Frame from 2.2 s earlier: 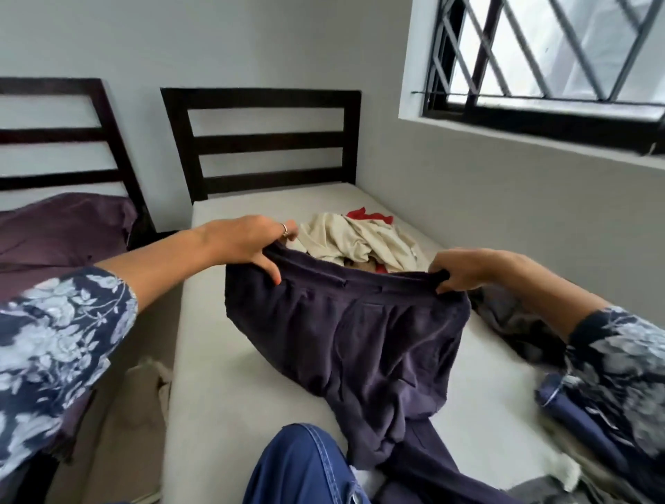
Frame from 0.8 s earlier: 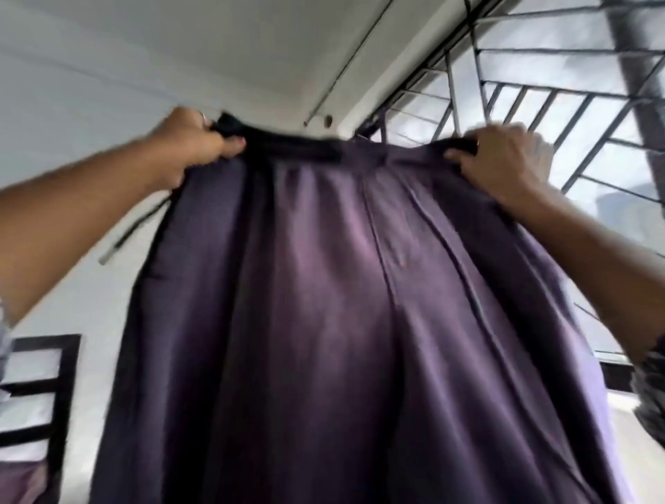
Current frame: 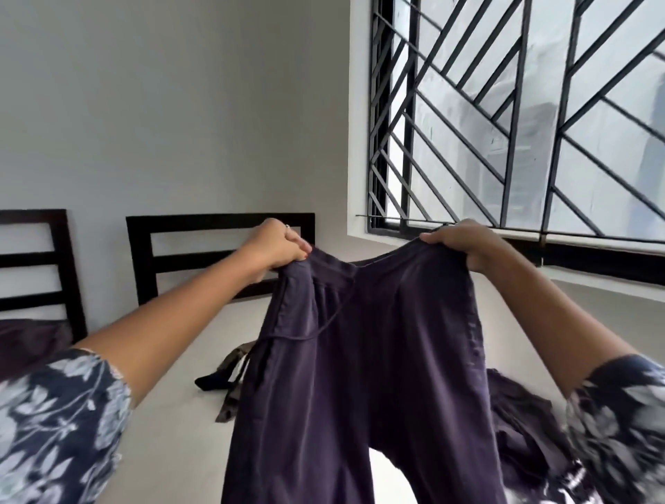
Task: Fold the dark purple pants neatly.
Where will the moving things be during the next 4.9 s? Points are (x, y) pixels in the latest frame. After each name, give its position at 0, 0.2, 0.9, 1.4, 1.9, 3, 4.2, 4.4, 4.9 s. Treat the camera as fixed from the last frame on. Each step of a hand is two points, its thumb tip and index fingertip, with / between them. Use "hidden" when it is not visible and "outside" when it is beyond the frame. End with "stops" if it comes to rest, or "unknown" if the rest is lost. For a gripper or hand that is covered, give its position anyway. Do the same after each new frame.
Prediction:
dark purple pants: (364, 385) (365, 386) (336, 380) (349, 360) (360, 209) (438, 119) (486, 435) outside outside
left hand: (303, 256)/(311, 252) (338, 243)/(347, 240) (343, 233)/(344, 237) (346, 199)/(357, 156) outside outside (395, 322)/(386, 313) outside outside
right hand: (417, 242)/(429, 242) (374, 241)/(375, 245) (388, 270)/(367, 261) (397, 252)/(413, 266) outside outside (579, 313)/(599, 346) outside outside

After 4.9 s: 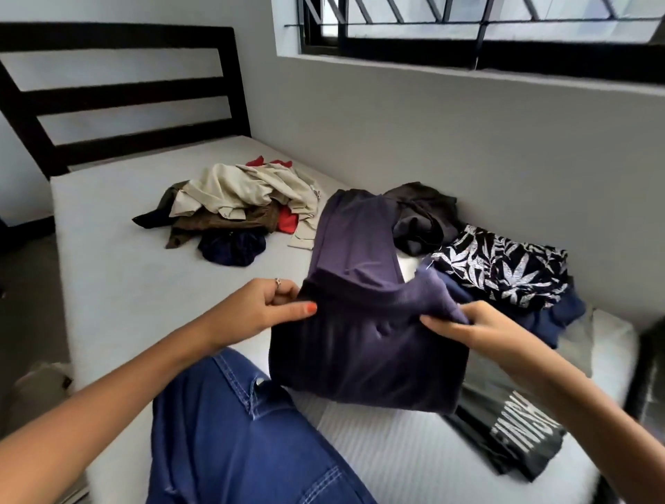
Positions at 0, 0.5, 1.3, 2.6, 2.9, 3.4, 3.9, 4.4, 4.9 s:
dark purple pants: (366, 322) (358, 299) (354, 298) (369, 325) (360, 295) (357, 295) (355, 299) (349, 300) (358, 292)
left hand: (317, 309)/(309, 314) (325, 314)/(312, 317) (326, 388)/(316, 318) (307, 311)/(311, 305) (310, 267)/(307, 281) (323, 307)/(311, 313) (324, 306)/(318, 307) (320, 317)/(315, 321) (328, 299)/(317, 304)
right hand: (413, 319)/(424, 341) (391, 298)/(391, 307) (385, 416)/(392, 345) (404, 322)/(413, 317) (384, 259)/(385, 260) (365, 323)/(371, 317) (394, 301)/(387, 278) (388, 294)/(387, 282) (375, 371)/(358, 318)

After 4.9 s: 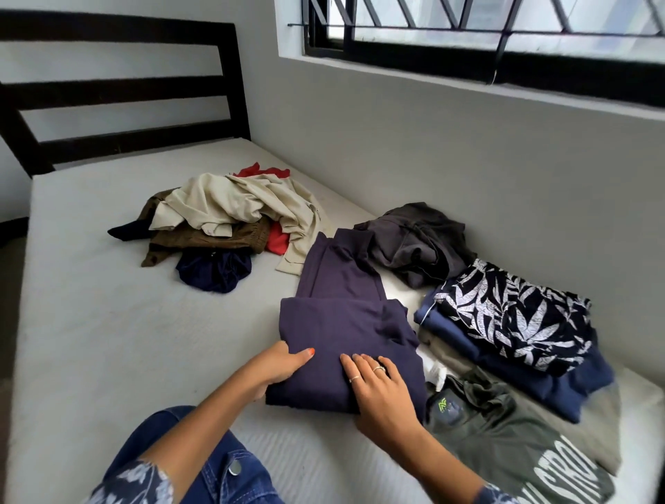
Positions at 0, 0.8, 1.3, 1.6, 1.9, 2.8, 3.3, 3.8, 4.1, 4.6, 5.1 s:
dark purple pants: (348, 338) (354, 374) (350, 325) (350, 324) (348, 323) (313, 369) (346, 317) (503, 278) (519, 321) (520, 317) (477, 304)
left hand: (312, 347)/(300, 347) (290, 347)/(297, 371) (301, 330)/(296, 339) (307, 348)/(300, 340) (313, 342)/(295, 337) (280, 356)/(295, 353) (314, 315)/(321, 325) (457, 207)/(478, 235) (484, 311)/(469, 287) (433, 321)/(428, 280) (259, 331)/(246, 292)
right hand: (362, 438)/(346, 369) (349, 398)/(351, 368) (335, 327)/(344, 319) (333, 357)/(346, 320) (358, 379)/(352, 335) (312, 407)/(322, 386) (414, 338)/(395, 333) (580, 291)/(577, 281) (559, 330)/(563, 334) (575, 341)/(622, 324) (324, 301)/(325, 278)

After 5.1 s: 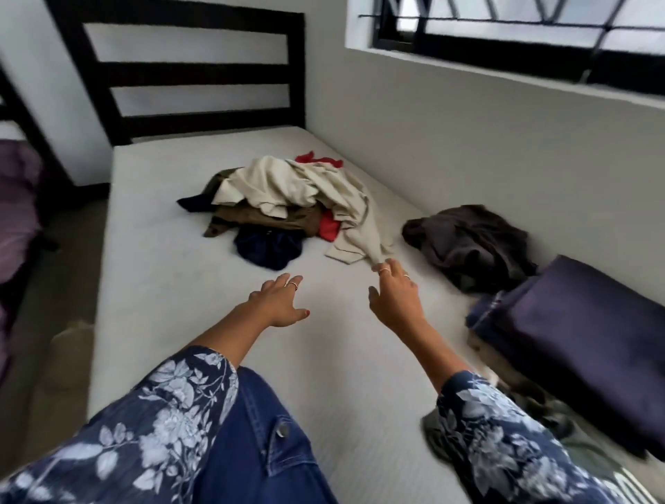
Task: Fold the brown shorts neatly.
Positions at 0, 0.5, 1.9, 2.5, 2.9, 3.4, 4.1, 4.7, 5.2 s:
brown shorts: (265, 219) (265, 219) (268, 265) (284, 213) (327, 203) (398, 223) (367, 247) (402, 236) (378, 230)
left hand: (307, 310)/(298, 272) (268, 306)/(253, 266) (250, 286)/(253, 272) (189, 187)/(191, 170) (276, 16)/(270, 4) (437, 77)/(461, 53) (425, 131)/(415, 119) (365, 113)/outside (308, 136)/(366, 126)
right hand: (373, 289)/(376, 268) (292, 297)/(309, 285) (310, 283)/(302, 266) (332, 85)/(292, 86) outside/(343, 7) outside (476, 23)/outside (545, 65)/(554, 13) (516, 99)/(502, 59)

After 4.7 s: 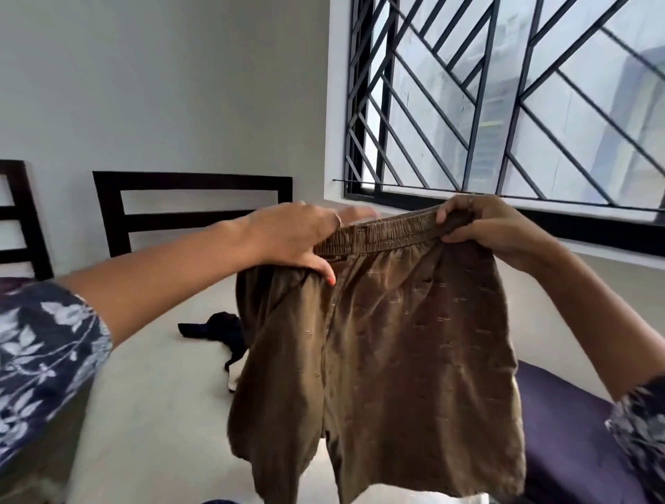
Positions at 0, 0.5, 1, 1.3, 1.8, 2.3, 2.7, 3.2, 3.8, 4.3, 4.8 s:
brown shorts: (379, 353) (362, 351) (340, 393) (351, 366) (413, 334) (387, 384) (401, 300) (375, 461) (378, 448) (378, 440) (368, 448)
left hand: (342, 278)/(378, 208) (305, 287)/(344, 278) (339, 282)/(348, 283) (362, 257)/(374, 253) (354, 253)/(349, 232) (359, 280)/(359, 265) (361, 290)/(366, 263) (332, 499)/(345, 477) (354, 420)/(329, 402) (352, 416)/(338, 422) (346, 427)/(343, 434)
right hand: (445, 244)/(439, 225) (435, 260)/(419, 243) (354, 308)/(351, 267) (362, 283)/(374, 250) (421, 231)/(420, 209) (420, 272)/(419, 263) (440, 305)/(433, 288) outside (409, 423)/(420, 417) (412, 426)/(447, 436) (394, 434)/(413, 458)

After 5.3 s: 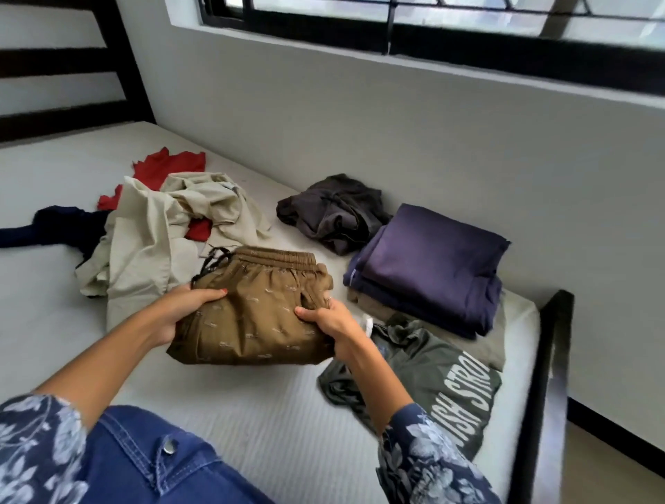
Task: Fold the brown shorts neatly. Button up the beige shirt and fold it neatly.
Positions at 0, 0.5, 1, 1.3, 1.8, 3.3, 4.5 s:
brown shorts: (255, 310) (253, 326) (252, 320) (280, 310) (439, 222) (344, 231) (344, 231)
beige shirt: (166, 234) (166, 234) (166, 234) (166, 234) (166, 234) (166, 234) (161, 166)
left hand: (230, 295)/(228, 294) (231, 298)/(222, 290) (226, 296)/(209, 286) (257, 281)/(237, 272) (413, 193)/(370, 147) (106, 317)/(85, 286) (99, 272)/(62, 242)
right hand: (293, 313)/(299, 303) (301, 317)/(308, 298) (297, 314)/(305, 293) (323, 308)/(328, 286) (468, 237)/(474, 231) (167, 264)/(191, 245) (174, 120)/(166, 116)

